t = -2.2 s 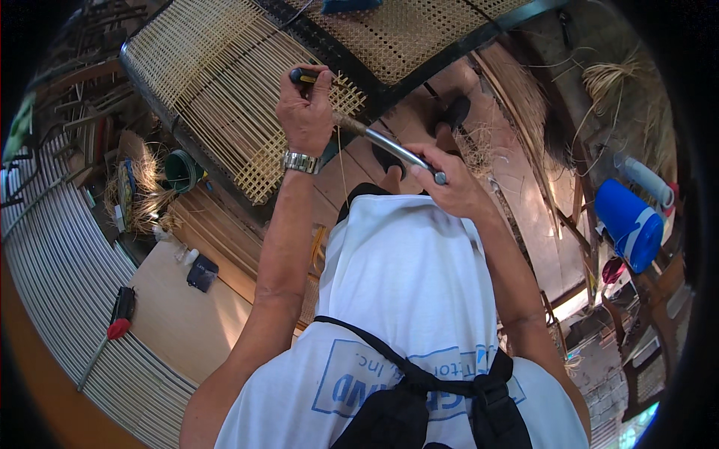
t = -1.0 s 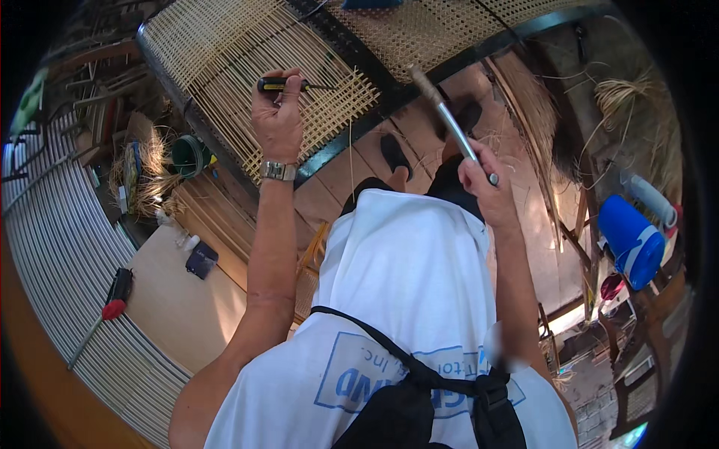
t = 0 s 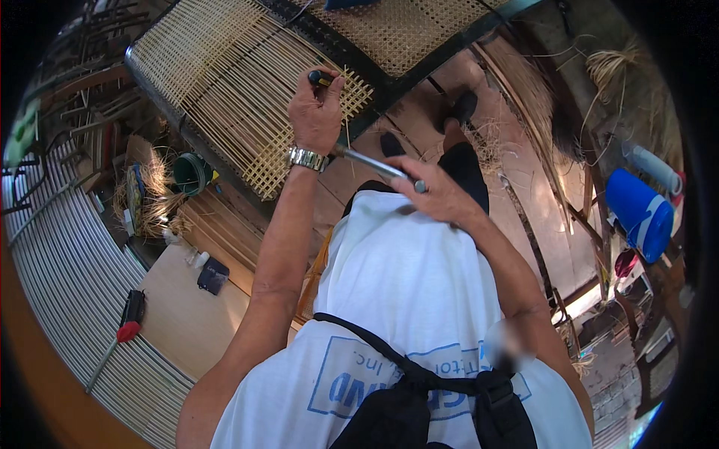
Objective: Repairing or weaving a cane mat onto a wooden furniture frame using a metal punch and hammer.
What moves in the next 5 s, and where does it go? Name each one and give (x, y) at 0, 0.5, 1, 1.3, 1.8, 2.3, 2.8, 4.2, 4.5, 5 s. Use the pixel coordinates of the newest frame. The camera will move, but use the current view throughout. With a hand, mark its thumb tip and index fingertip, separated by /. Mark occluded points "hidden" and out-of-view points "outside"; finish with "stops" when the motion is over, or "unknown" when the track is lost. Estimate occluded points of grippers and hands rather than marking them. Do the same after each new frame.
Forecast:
black and yellow handled punch: (322, 79) (324, 83) (326, 77) (329, 79) (331, 86) (333, 80) (334, 85) (306, 77) stops
metal rod hammer: (380, 166) (391, 134) (388, 168) (391, 164) (392, 175) (396, 165) (400, 139) (382, 141) (385, 122) (383, 128)
left hand: (341, 79)/(329, 75) (345, 81)/(332, 78) (347, 79)/(334, 77) (349, 80)/(335, 76) (352, 85)/(339, 82) (352, 82)/(338, 79) (353, 85)/(339, 80) (327, 71)/(312, 71) stops
right hand: (396, 183)/(389, 165) (409, 172)/(402, 153) (409, 188)/(401, 169) (410, 186)/(402, 167) (409, 192)/(402, 172) (414, 184)/(406, 165) (418, 177)/(412, 157) (407, 163)/(404, 146) (404, 152)/(400, 136) (405, 156)/(399, 136)

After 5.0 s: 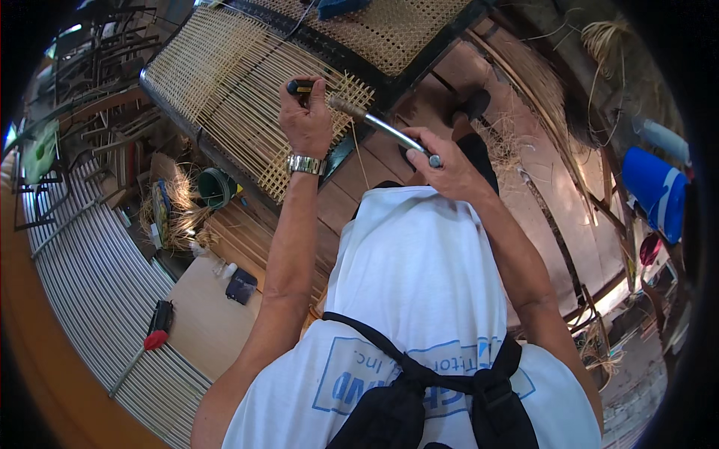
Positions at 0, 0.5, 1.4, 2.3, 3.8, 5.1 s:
black and yellow handled punch: (304, 88) (313, 76) (308, 78) (322, 89) (308, 97) (314, 78)
metal rod hammer: (385, 127) (381, 130) (380, 142) (393, 153) (408, 137) (392, 93)
left hand: (323, 79)/(309, 79) (330, 74)/(315, 73) (327, 72)/(312, 73) (338, 85)/(324, 83) (329, 86)/(316, 86) (331, 75)/(316, 72)
right hand: (410, 152)/(403, 133) (394, 152)/(388, 137) (397, 158)/(391, 140) (411, 163)/(404, 147) (434, 159)/(428, 143) (419, 117)/(414, 104)

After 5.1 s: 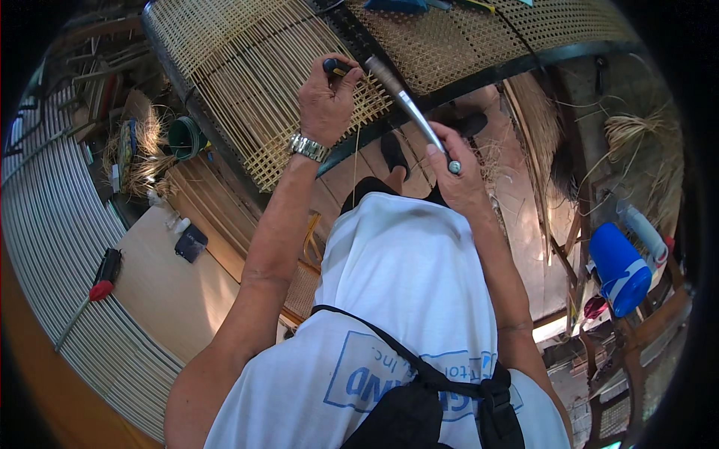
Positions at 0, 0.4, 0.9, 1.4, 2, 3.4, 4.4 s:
black and yellow handled punch: (339, 68) (323, 75) (332, 73) (327, 78) (327, 76) (347, 93) (341, 85)
metal rod hammer: (413, 111) (385, 169) (387, 134) (385, 145) (381, 156) (392, 179) (393, 181)
left hand: (359, 72)/(344, 63) (344, 76)/(329, 69) (352, 76)/(338, 68) (352, 78)/(338, 72) (351, 78)/(335, 70) (368, 94)/(356, 87) (367, 92)/(352, 85)
right hand: (433, 146)/(431, 128) (405, 193)/(399, 170) (399, 171)/(397, 150) (398, 179)/(400, 158) (397, 183)/(393, 163) (403, 205)/(402, 181) (409, 208)/(406, 185)

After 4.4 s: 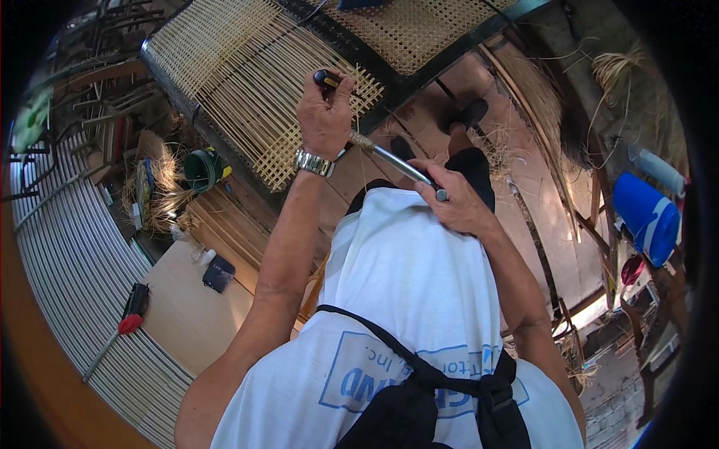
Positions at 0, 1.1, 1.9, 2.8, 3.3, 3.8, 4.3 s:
black and yellow handled punch: (329, 80) (320, 80) (317, 76) (316, 72) (320, 74) (319, 79) (340, 82)
metal rod hammer: (398, 163) (400, 143) (392, 146) (380, 149) (389, 139) (399, 133) (435, 111)
left hand: (355, 80)/(340, 78) (345, 76)/(330, 75) (341, 71)/(325, 72) (333, 66)/(318, 68) (339, 71)/(325, 70) (340, 75)/(326, 73) (359, 81)/(346, 76)
right hand: (418, 186)/(412, 165) (421, 173)/(418, 152) (412, 166)/(407, 148) (397, 164)/(392, 147) (407, 161)/(401, 145) (422, 164)/(420, 146) (451, 142)/(447, 129)

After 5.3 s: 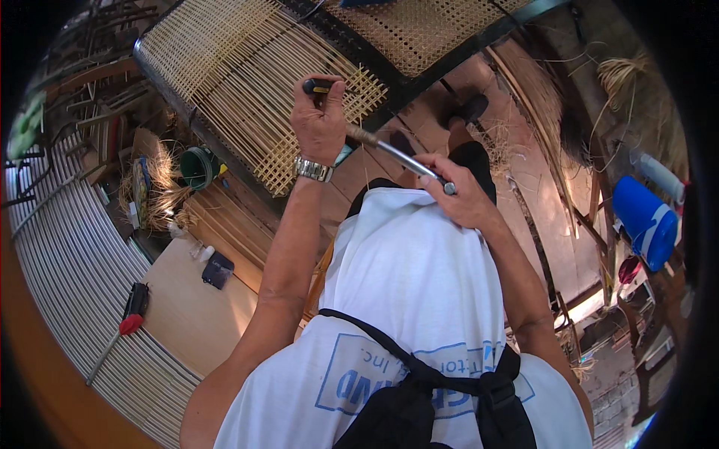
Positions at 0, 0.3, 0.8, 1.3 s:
black and yellow handled punch: (320, 88) (339, 92) (308, 73) (329, 75)
metal rod hammer: (400, 156) (407, 150) (422, 117) (402, 114)
left hand: (343, 84)/(330, 80) (357, 89)/(343, 85) (328, 68)/(313, 69) (349, 73)/(333, 69)
right hand: (427, 173)/(422, 156) (423, 178)/(417, 160) (436, 151)/(433, 135) (427, 140)/(424, 125)

